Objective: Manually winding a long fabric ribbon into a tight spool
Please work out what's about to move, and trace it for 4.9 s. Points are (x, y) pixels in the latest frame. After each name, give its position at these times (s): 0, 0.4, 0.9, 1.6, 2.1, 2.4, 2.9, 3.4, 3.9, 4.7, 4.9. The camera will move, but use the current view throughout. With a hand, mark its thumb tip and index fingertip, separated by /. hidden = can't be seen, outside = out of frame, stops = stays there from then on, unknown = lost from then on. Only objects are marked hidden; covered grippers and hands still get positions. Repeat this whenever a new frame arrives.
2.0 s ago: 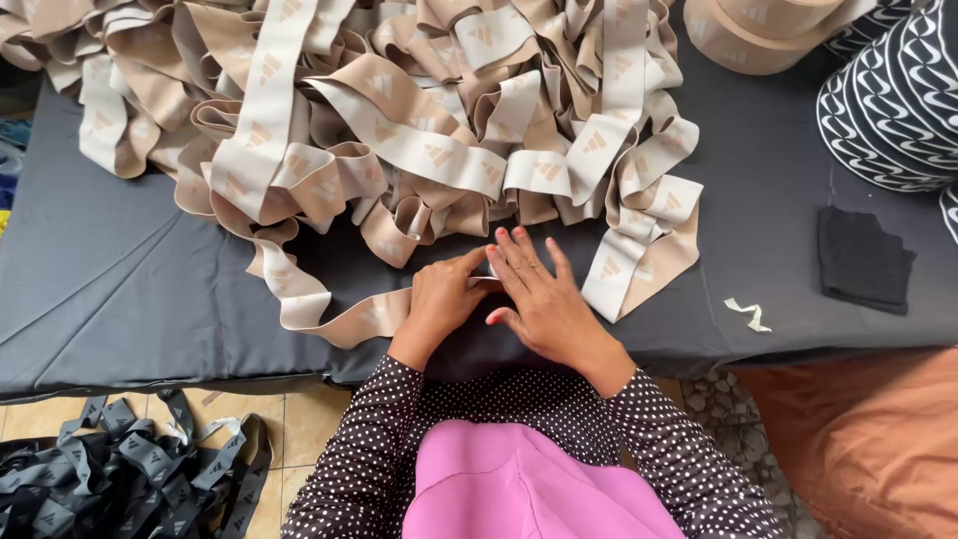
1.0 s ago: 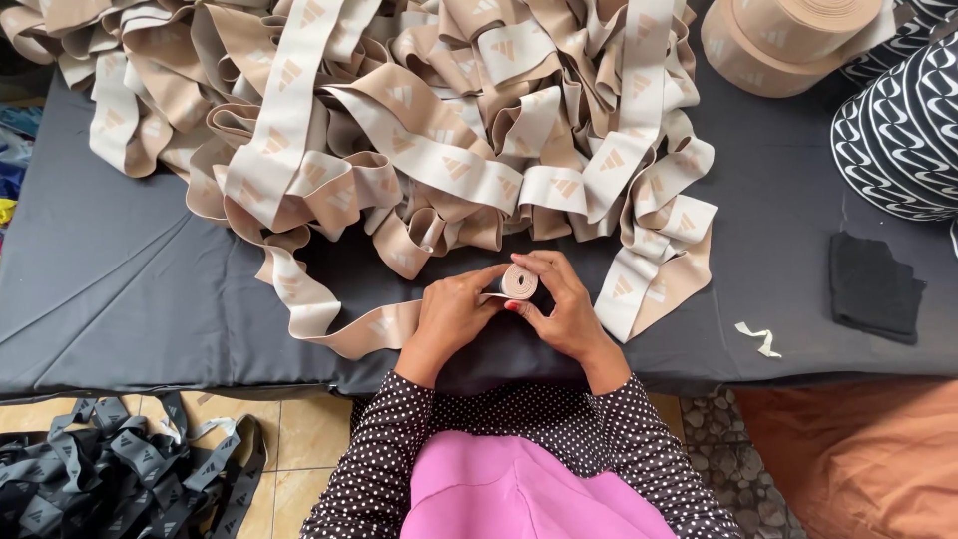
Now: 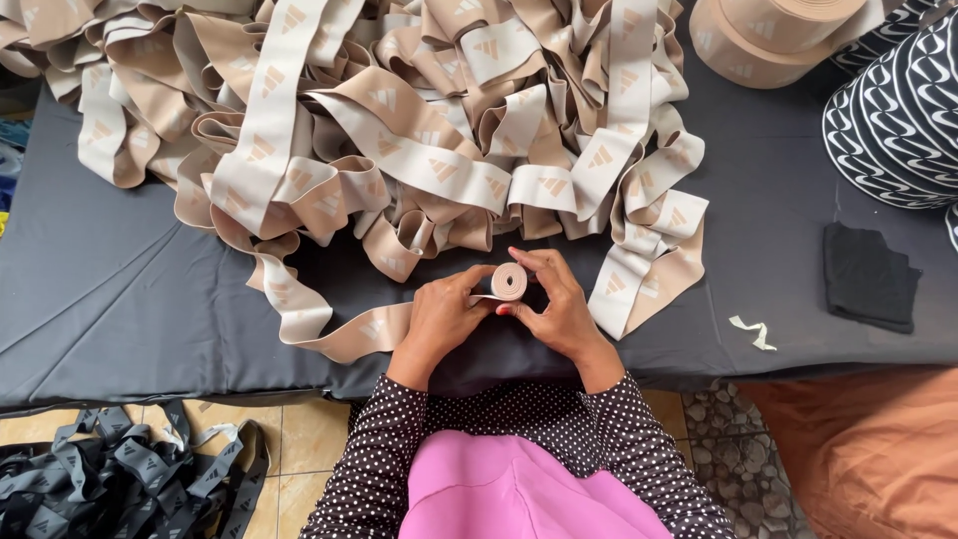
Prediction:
left hand: (493, 305)/(493, 272) (492, 303)/(494, 272) (492, 308)/(491, 277) (491, 297)/(491, 266) (493, 298)/(483, 269) (491, 296)/(485, 268) (490, 297)/(483, 270) (487, 291)/(482, 274) (492, 289)/(482, 296) (495, 298)/(487, 265) (495, 298)/(485, 264)
right hand: (496, 304)/(512, 246) (496, 304)/(510, 248) (495, 304)/(507, 256) (505, 300)/(513, 256) (486, 316)/(493, 259) (485, 313)/(492, 255) (501, 290)/(507, 253) (509, 282)/(514, 248) (495, 304)/(512, 264) (481, 313)/(489, 258) (485, 307)/(494, 254)

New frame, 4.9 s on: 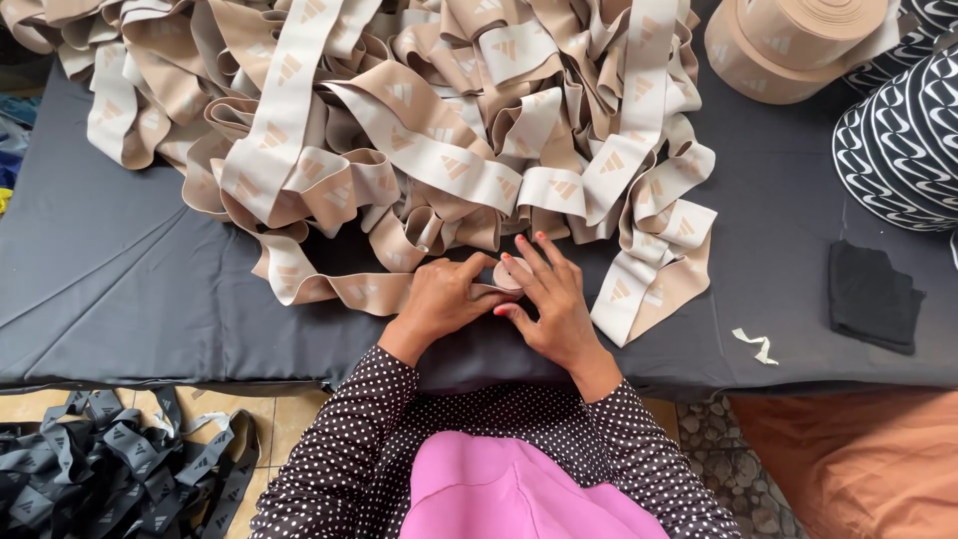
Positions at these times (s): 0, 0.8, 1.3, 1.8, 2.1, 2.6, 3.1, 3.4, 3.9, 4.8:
left hand: (501, 299)/(493, 265) (493, 289)/(489, 280) (501, 288)/(491, 293) (500, 305)/(501, 268) (494, 297)/(498, 273) (497, 300)/(509, 263) (499, 300)/(503, 265) (503, 298)/(491, 271) (501, 295)/(482, 287) (505, 299)/(495, 269)
right hand: (492, 308)/(503, 255) (502, 309)/(534, 253) (508, 300)/(515, 263) (492, 320)/(517, 254) (494, 307)/(494, 269) (495, 326)/(512, 267) (510, 297)/(529, 262) (508, 298)/(515, 270) (500, 302)/(514, 280) (486, 314)/(501, 258)

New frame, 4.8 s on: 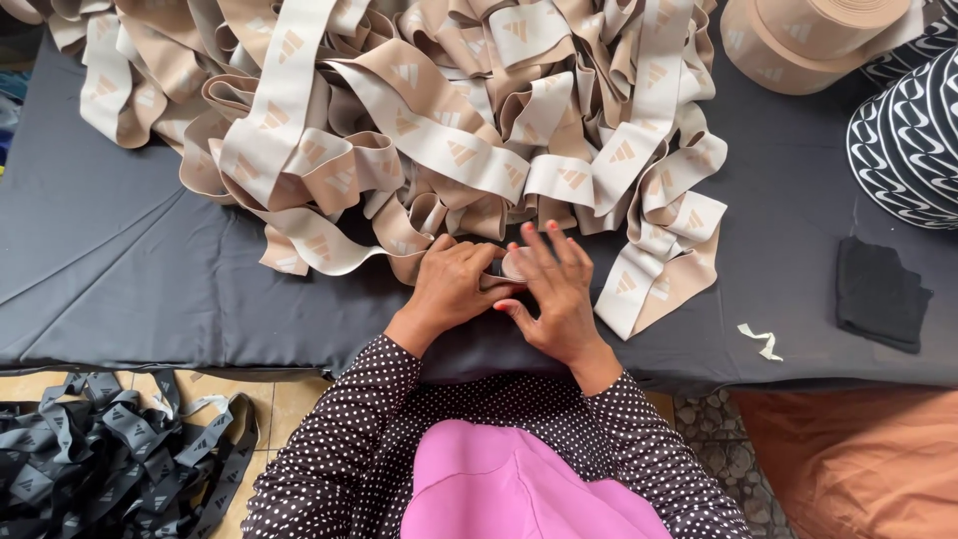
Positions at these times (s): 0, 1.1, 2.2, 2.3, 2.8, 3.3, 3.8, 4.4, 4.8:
right hand: (492, 303)/(509, 246) (505, 287)/(529, 256) (499, 293)/(524, 239) (505, 287)/(532, 241) (505, 287)/(533, 248) (514, 290)/(531, 254) (486, 302)/(497, 255) (528, 280)/(557, 245) (501, 297)/(543, 247)

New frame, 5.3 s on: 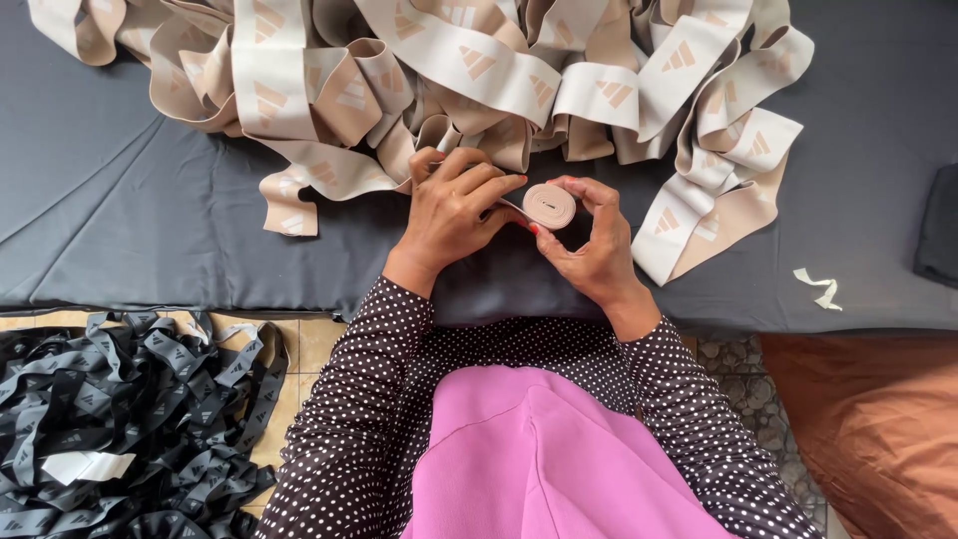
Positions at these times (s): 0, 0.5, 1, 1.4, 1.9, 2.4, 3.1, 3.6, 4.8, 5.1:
left hand: (527, 208)/(516, 183) (528, 224)/(522, 191) (532, 224)/(524, 194) (414, 271)/(411, 261) (168, 261)/(190, 262) (95, 296)/(82, 246) (531, 269)/(524, 224) (520, 229)/(518, 199) (540, 236)/(518, 193) (532, 237)/(523, 191)
right hand: (532, 225)/(570, 186) (526, 235)/(562, 169) (522, 229)/(543, 177) (528, 231)/(547, 178) (533, 219)/(547, 181) (537, 219)/(554, 180) (527, 225)/(545, 181) (527, 222)/(539, 179) (504, 245)/(540, 178) (512, 221)/(559, 177)

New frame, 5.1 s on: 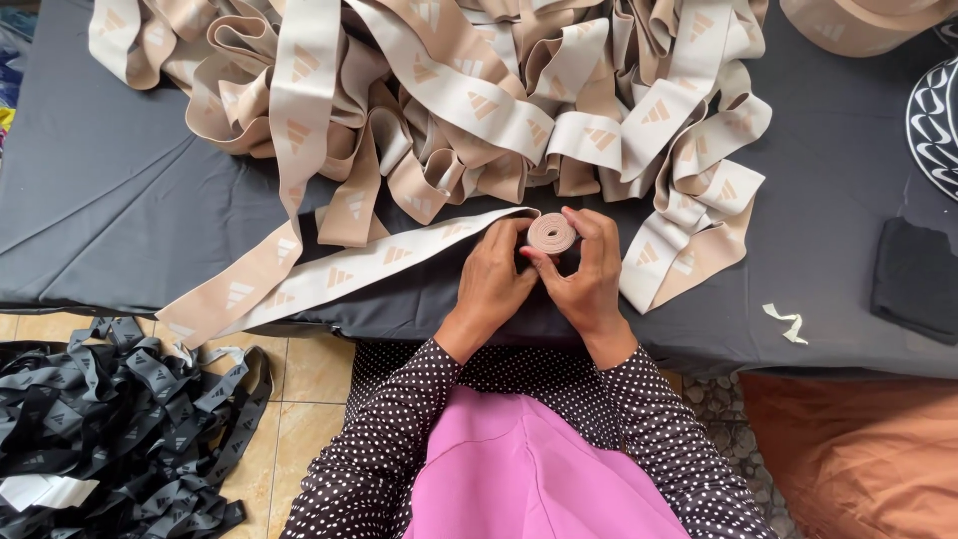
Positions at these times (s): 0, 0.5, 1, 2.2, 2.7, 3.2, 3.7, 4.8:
right hand: (522, 246)/(568, 207) (535, 254)/(562, 221) (522, 271)/(528, 219) (522, 275)/(573, 202) (520, 259)/(557, 212) (535, 259)/(553, 220) (515, 273)/(564, 205) (520, 267)/(529, 215)

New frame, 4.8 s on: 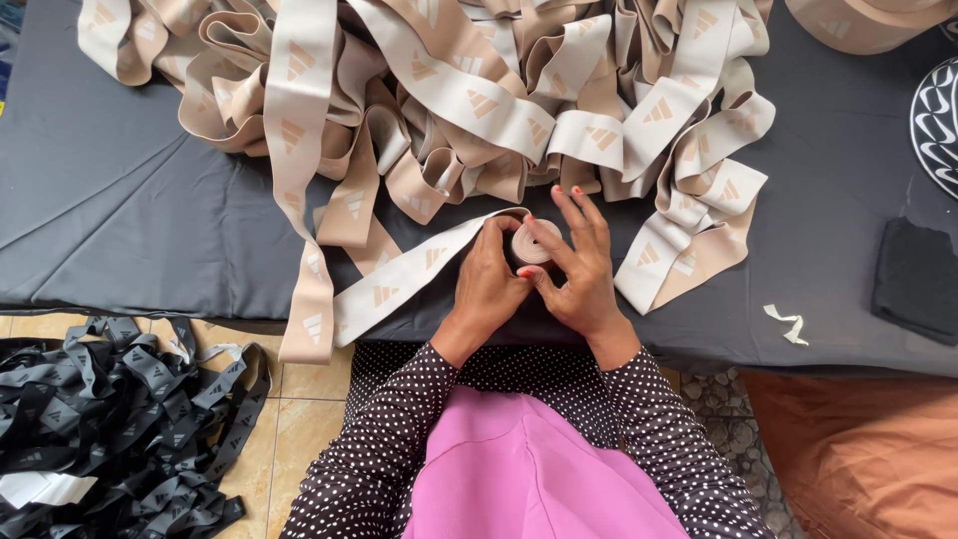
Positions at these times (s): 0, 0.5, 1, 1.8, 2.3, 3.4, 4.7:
right hand: (517, 268)/(525, 216) (523, 258)/(561, 214) (512, 270)/(561, 209) (520, 266)/(551, 209) (515, 281)/(566, 209) (504, 280)/(513, 221) (522, 267)/(567, 207)

